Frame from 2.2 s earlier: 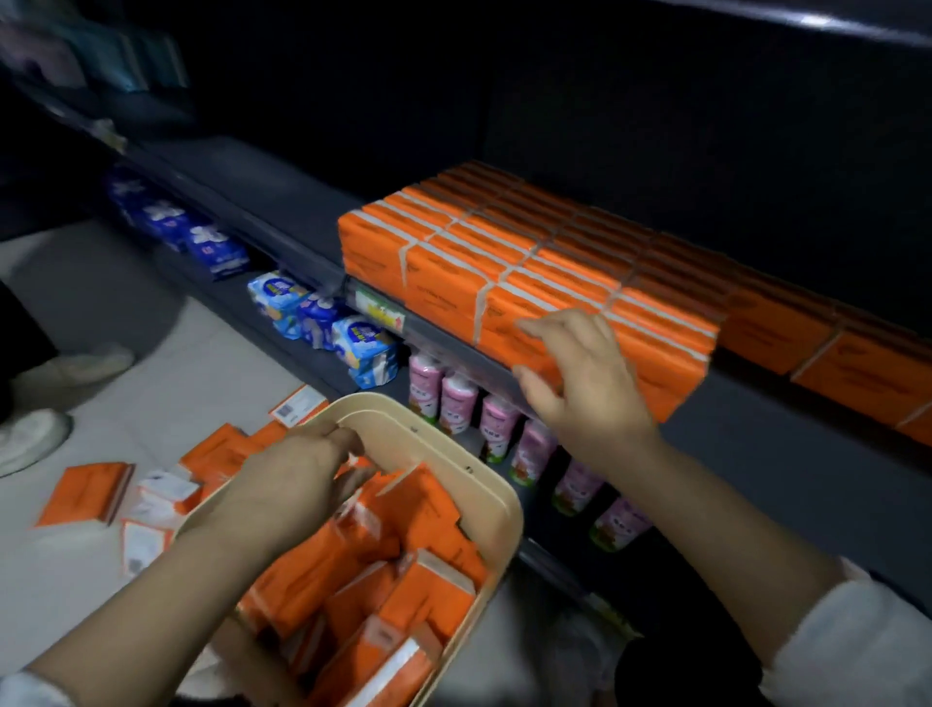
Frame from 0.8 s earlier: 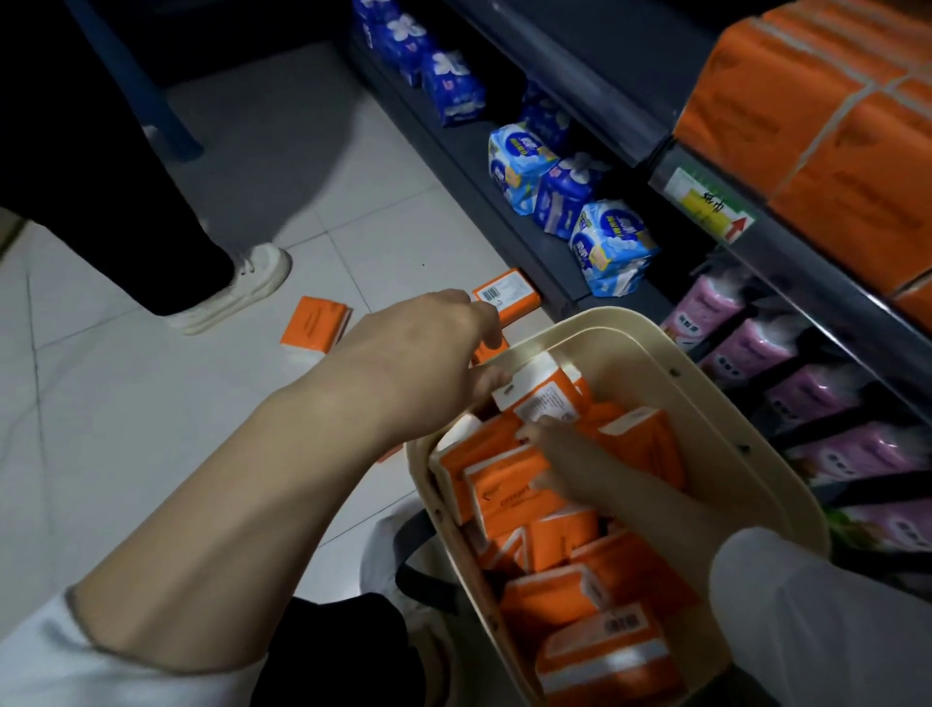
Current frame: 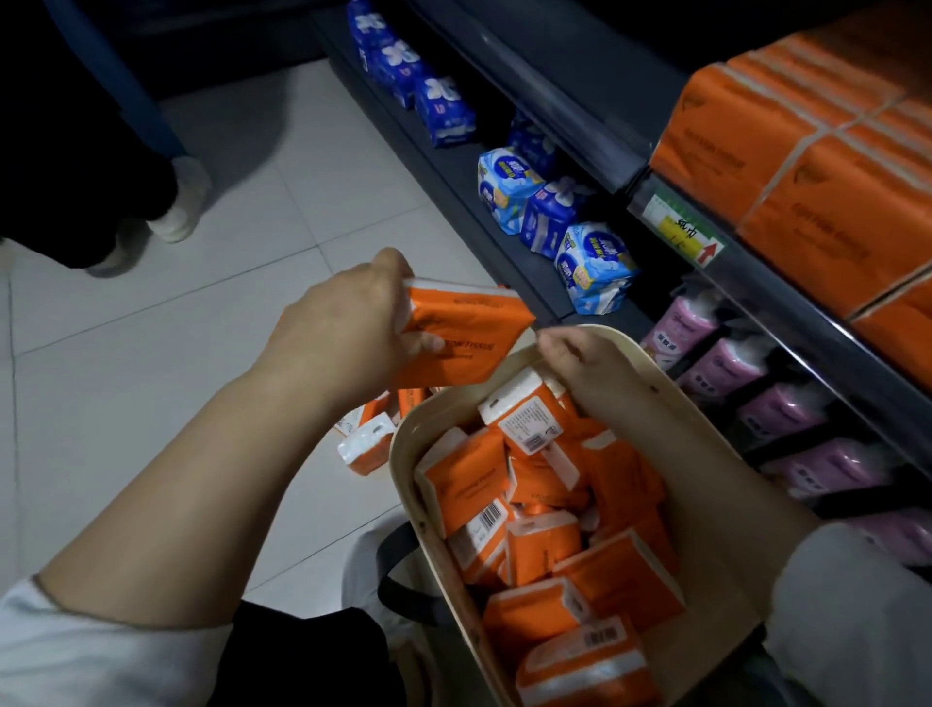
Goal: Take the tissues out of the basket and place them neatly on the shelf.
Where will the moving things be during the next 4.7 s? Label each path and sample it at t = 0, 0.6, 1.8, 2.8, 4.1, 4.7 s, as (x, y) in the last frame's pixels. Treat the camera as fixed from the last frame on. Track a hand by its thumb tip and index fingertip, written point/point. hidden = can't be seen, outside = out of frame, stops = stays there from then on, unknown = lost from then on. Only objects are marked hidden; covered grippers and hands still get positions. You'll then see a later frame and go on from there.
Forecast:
orange tissue pack: (454, 335) (456, 346) (621, 356) outside outside outside
orange tissue pack: (527, 414) (542, 421) (834, 305) outside outside outside
left hand: (447, 335)/(406, 275) (452, 343)/(409, 286) (584, 314)/(559, 238) outside outside outside
right hand: (532, 344)/(528, 335) (553, 422)/(555, 378) outside outside outside outside

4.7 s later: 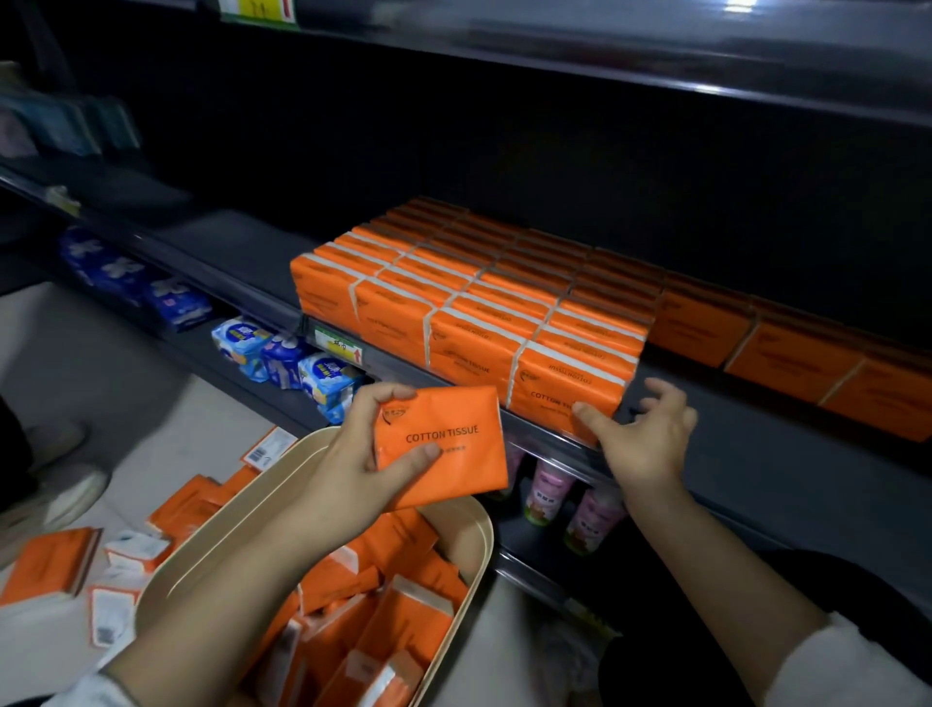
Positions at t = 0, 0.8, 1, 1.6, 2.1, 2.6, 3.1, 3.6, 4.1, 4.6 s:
orange tissue pack: (440, 445) (495, 443) (632, 325) (734, 366) (698, 366) (687, 354) (692, 343) stops
left hand: (438, 446)/(414, 393) (494, 441)/(442, 358) (510, 385)/(483, 344) (582, 420)/(615, 335) (558, 400)/(601, 321) (563, 400)/(603, 320) (555, 397)/(604, 321) (544, 428)/(559, 339) (309, 521)/(312, 481) (260, 548)/(272, 498)
right hand: (578, 403)/(642, 380) (525, 442)/(537, 395) (662, 350)/(688, 315) (751, 369)/(768, 379) (720, 369)/(753, 354) (714, 364)/(740, 347) (717, 353)/(743, 343) (747, 322)/(756, 313) (408, 487)/(403, 452) (392, 618)/(393, 594)

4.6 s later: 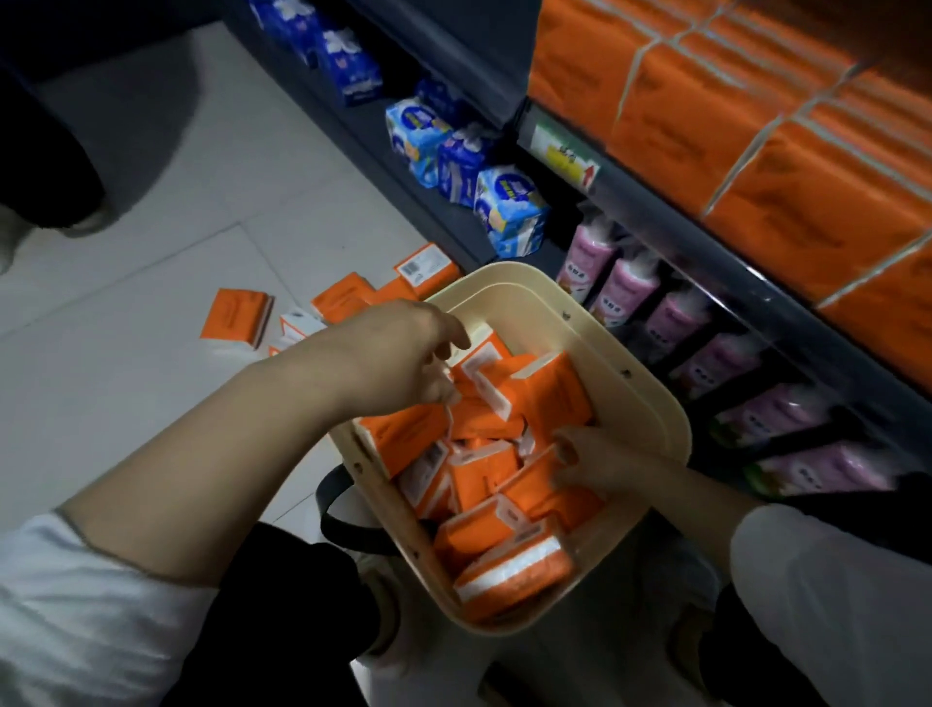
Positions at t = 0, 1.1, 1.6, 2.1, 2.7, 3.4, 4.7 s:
orange tissue pack: (553, 488) (452, 288) (455, 309) (465, 311) (650, 416) outside outside
orange tissue pack: (553, 396) (554, 396) (550, 411) (546, 402) (733, 409) outside outside
left hand: (463, 387)/(475, 333) (435, 298)/(415, 240) (438, 314)/(422, 259) (465, 302)/(432, 253) (714, 350)/(678, 348) outside/(866, 323) outside
right hand: (547, 483)/(549, 460) (541, 369)/(553, 327) (547, 374)/(529, 362) (556, 397)/(554, 377) (717, 344)/(754, 301) outside outside

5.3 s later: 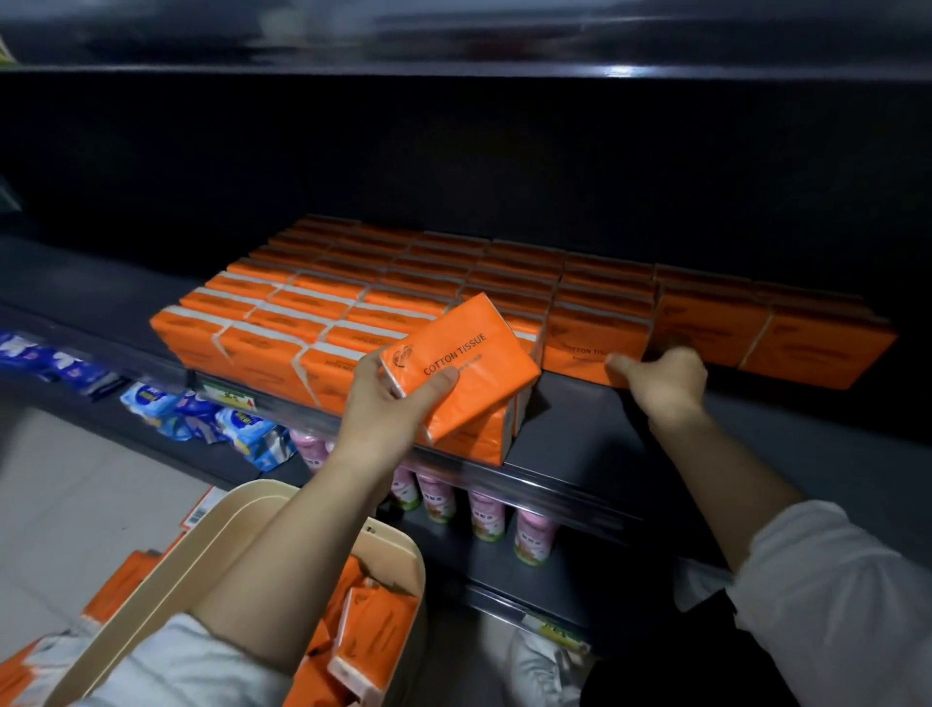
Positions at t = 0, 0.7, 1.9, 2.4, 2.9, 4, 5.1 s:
orange tissue pack: (460, 367) (635, 371) (594, 358) stops
orange tissue pack: (594, 347) (596, 317) hidden hidden hidden hidden hidden
orange tissue pack: outside outside outside outside outside (224, 604) (616, 411)
left hand: (456, 371)/(413, 347) (491, 449)/(469, 344) (233, 549)/(231, 505) (90, 649)/(109, 601) (55, 641)/(79, 596) (184, 621)/(174, 523) (463, 440)/(474, 366)
right hand: (611, 351)/(642, 360) (644, 373)/(652, 347) (435, 508)/(456, 463) (259, 656)/(262, 588) (179, 701)/(157, 636) (268, 601)/(296, 515) (631, 430)/(656, 407)

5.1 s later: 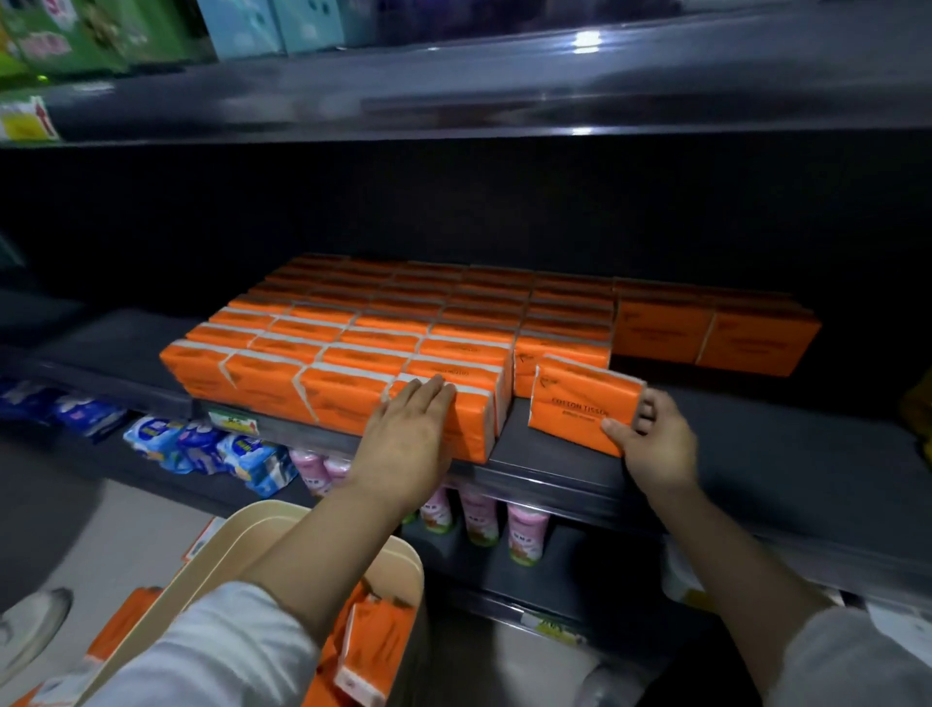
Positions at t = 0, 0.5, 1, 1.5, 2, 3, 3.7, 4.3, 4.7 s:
orange tissue pack: (585, 405) (556, 389) (555, 386) (559, 380) stops
orange tissue pack: outside outside outside outside outside (174, 633) (139, 633) (201, 625) (242, 596)
orange tissue pack: outside outside outside outside outside outside outside (259, 624) (305, 585)
left hand: (449, 437)/(455, 371) (451, 434)/(453, 374) (372, 477)/(371, 413) (178, 662)/(184, 616) (146, 658)/(161, 609) (137, 650)/(112, 617) (122, 643)/(97, 611) (208, 591)/(201, 546) (303, 597)/(248, 529)
right hand: (599, 421)/(620, 399) (577, 401)/(600, 379) (567, 405)/(606, 379) (331, 626)/(338, 558) outside (237, 633)/(251, 620) outside (274, 545)/(269, 513) (322, 512)/(355, 447)

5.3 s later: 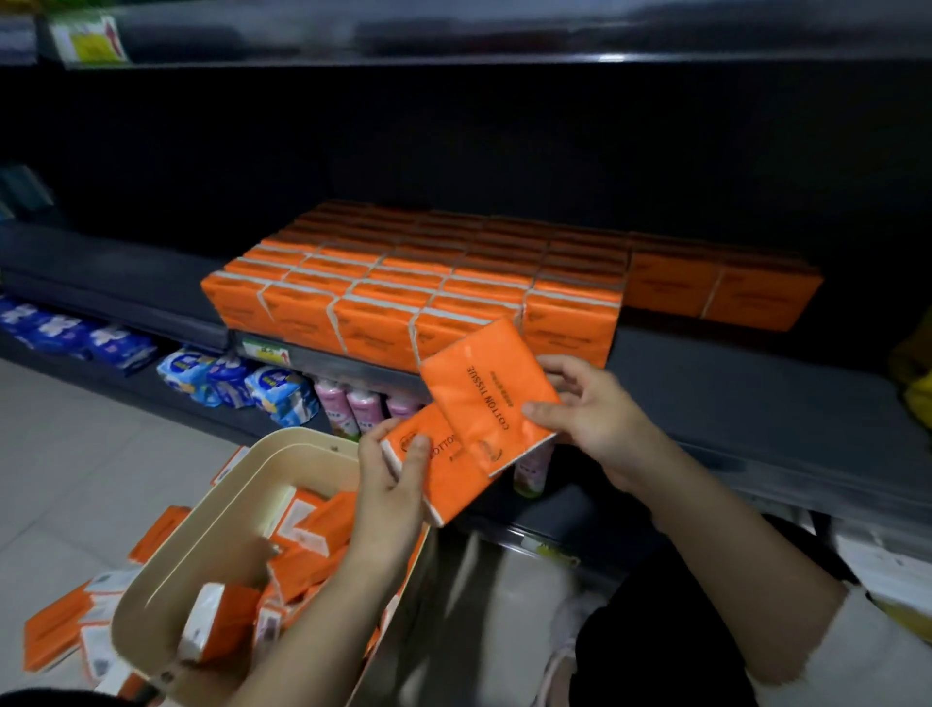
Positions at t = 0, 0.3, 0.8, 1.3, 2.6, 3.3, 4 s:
orange tissue pack: (437, 462) (442, 432) (444, 425) (461, 437) (433, 433) (489, 415) (567, 354)
orange tissue pack: (492, 395) (564, 370) (587, 334) (506, 381) (571, 342) (571, 326) (571, 326)
left hand: (420, 430)/(410, 417) (409, 410)/(391, 395) (408, 402)/(396, 383) (462, 388)/(448, 384) (428, 440)/(402, 406) (478, 432)/(452, 375) (483, 381)/(474, 318)
right hand: (520, 410)/(522, 362) (580, 382)/(587, 340) (610, 350)/(617, 317) (492, 432)/(498, 417) (587, 351)/(612, 327) (511, 425)/(515, 351) (586, 370)/(599, 330)

